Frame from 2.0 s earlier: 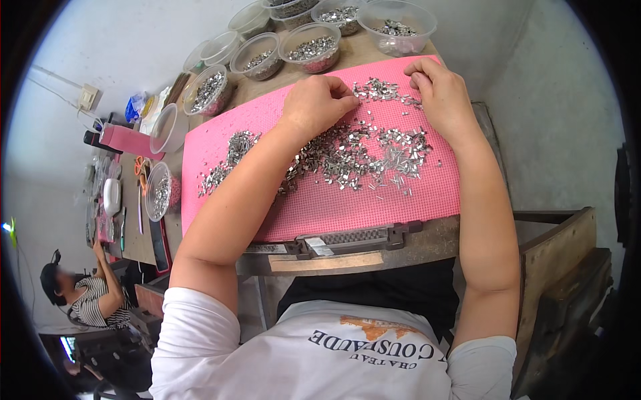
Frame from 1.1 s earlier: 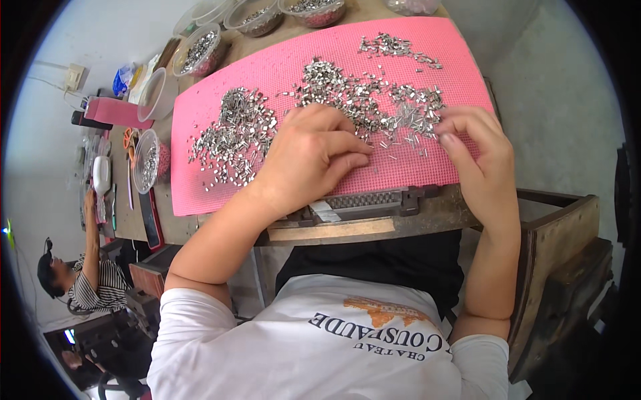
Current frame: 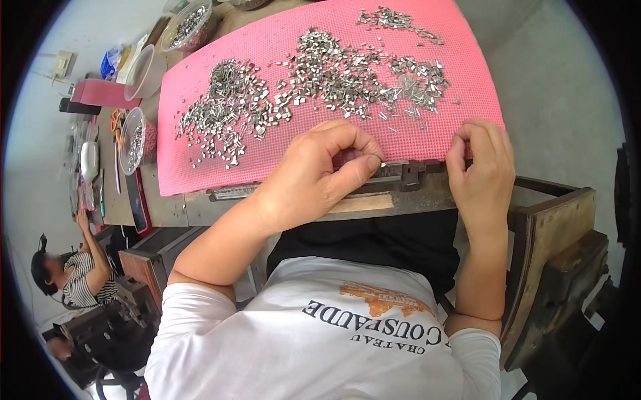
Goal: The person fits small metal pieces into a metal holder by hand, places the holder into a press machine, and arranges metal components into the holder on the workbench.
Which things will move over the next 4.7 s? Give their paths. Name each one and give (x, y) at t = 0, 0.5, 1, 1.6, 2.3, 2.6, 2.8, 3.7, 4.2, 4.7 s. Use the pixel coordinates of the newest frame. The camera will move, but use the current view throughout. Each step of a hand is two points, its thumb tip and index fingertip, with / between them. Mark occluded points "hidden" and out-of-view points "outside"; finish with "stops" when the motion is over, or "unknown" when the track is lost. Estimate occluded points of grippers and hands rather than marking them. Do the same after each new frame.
small silver metal piece: (383, 164) (393, 176) hidden hidden hidden hidden hidden hidden hidden hidden
left hand: (369, 165)/(368, 160) (377, 182)/(382, 172) (372, 178)/(383, 170) outside (332, 27)/(333, 12) (348, 35)/(346, 26) (356, 34)/(349, 28) (346, 32)/(340, 25) (338, 101)/(339, 91) (352, 181)/(360, 173)
right hand: (462, 139)/(465, 137) (409, 178)/(410, 170) (409, 183)/(405, 168) (411, 175)/(410, 166) (428, 86)/(427, 77) (372, 43)/(370, 40) (372, 35)/(371, 33) (377, 38)/(365, 33) (403, 89)/(402, 83) (389, 178)/(388, 168)

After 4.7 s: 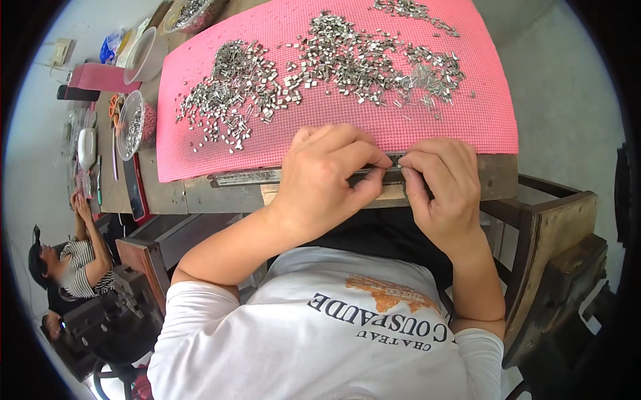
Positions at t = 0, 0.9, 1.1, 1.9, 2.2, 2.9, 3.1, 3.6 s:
left hand: (367, 171)/(376, 163) (373, 166)/(376, 146) (375, 163)/(379, 145) (306, 173)/(322, 149) (306, 171)/(315, 153) (221, 132)/(219, 127) (224, 134)/(221, 129) (215, 133)/(214, 123)
right hand: (406, 170)/(406, 159) (407, 171)/(407, 160) (404, 175)/(404, 164) (417, 163)/(411, 148) (435, 162)/(428, 152) (370, 142)/(359, 133) (362, 145)/(352, 136) (358, 147)/(350, 138)

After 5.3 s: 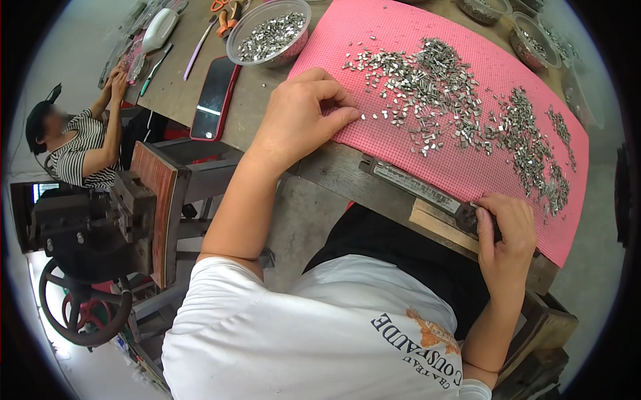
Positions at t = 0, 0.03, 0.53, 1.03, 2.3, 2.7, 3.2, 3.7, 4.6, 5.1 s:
small silver metal piece: hidden hidden hidden hidden (425, 152) (425, 152) (446, 161) (466, 171) hidden hidden
left hand: (354, 112)/(346, 105) (354, 112)/(346, 106) (354, 112)/(353, 103) (354, 117)/(355, 110) (356, 119)/(352, 113) (357, 118)/(353, 113) (360, 121)/(355, 115) (395, 156)/(398, 148) (463, 223)/(479, 219) (462, 220)/(477, 217)
right hand: (483, 210)/(487, 205) (483, 210)/(487, 205) (484, 209)/(489, 204) (459, 180)/(462, 173) (444, 141)/(448, 137) (437, 144)/(441, 143) (430, 146)/(431, 145) (473, 180)/(482, 174) (487, 231)/(497, 223) (486, 233)/(495, 226)

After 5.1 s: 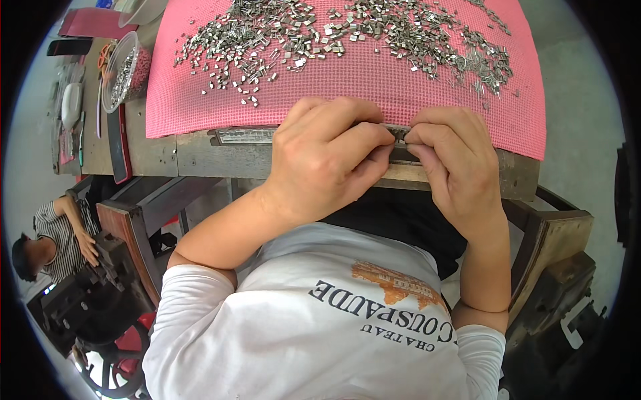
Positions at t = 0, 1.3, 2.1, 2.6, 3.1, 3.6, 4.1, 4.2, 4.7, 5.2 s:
left hand: (372, 145)/(383, 135) (255, 95)/(251, 80) (269, 103)/(267, 89) (270, 94)/(270, 84) (265, 89)/(266, 83) (264, 94)/(264, 85) (260, 83)/(256, 71) (254, 79)/(249, 68) (250, 88)/(252, 81) (283, 104)/(280, 96)
right hand: (413, 150)/(417, 137) (445, 138)/(443, 129) (338, 122)/(329, 110) (333, 123)/(328, 113) (332, 126)/(327, 117) (333, 123)/(328, 114) (318, 64)/(316, 57) (311, 60)/(309, 52) (322, 64)/(314, 58) (491, 117)/(486, 110)

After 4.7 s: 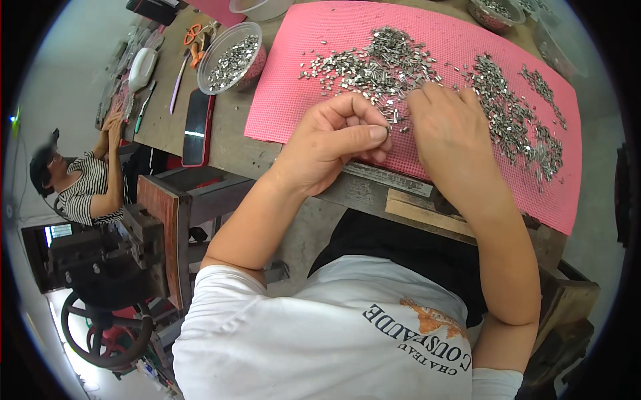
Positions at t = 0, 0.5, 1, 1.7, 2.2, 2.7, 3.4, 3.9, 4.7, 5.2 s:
long dark metal holder: (458, 202) (458, 202) (458, 202) (458, 202) (458, 202) (451, 202) (442, 207) (446, 199) (464, 203) (464, 203)
left hand: (376, 130)/(377, 125) (396, 152)/(397, 145) (466, 204)/(477, 201) (461, 203)/(469, 197) (456, 206)/(469, 192) (406, 206)/(438, 173) (407, 211)/(426, 201) (412, 209)/(429, 197) (421, 206)/(444, 187) (432, 230)/(454, 204)
right hand: (423, 124)/(418, 116) (538, 196)/(536, 191) (529, 215)/(528, 210) (486, 210)/(489, 204) (486, 215)/(488, 206) (502, 231)/(516, 201) (497, 236)/(513, 215) (499, 234)/(514, 212) (493, 150)/(478, 118) (499, 185)/(486, 160)

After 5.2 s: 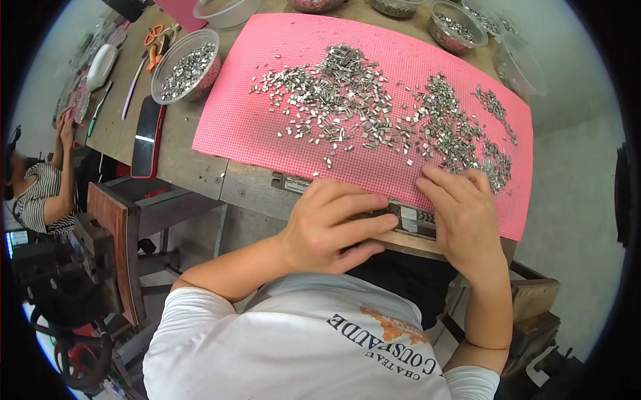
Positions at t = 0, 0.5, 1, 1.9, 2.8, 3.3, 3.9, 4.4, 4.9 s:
left hand: (371, 244)/(391, 221) outside outside/(230, 372) (352, 147)/(360, 145) (336, 149)/(349, 139) (362, 149)/(376, 138) (368, 131)/(377, 124) (362, 147)/(364, 135) (365, 149)/(371, 138)
right hand: (439, 201)/(425, 178) (431, 219)/(422, 204) (418, 220)/(406, 204) (388, 155)/(387, 150) (387, 155)/(384, 150) (407, 144)/(403, 137) (403, 151)/(403, 146) (401, 144)/(399, 145) (395, 145)/(399, 145)

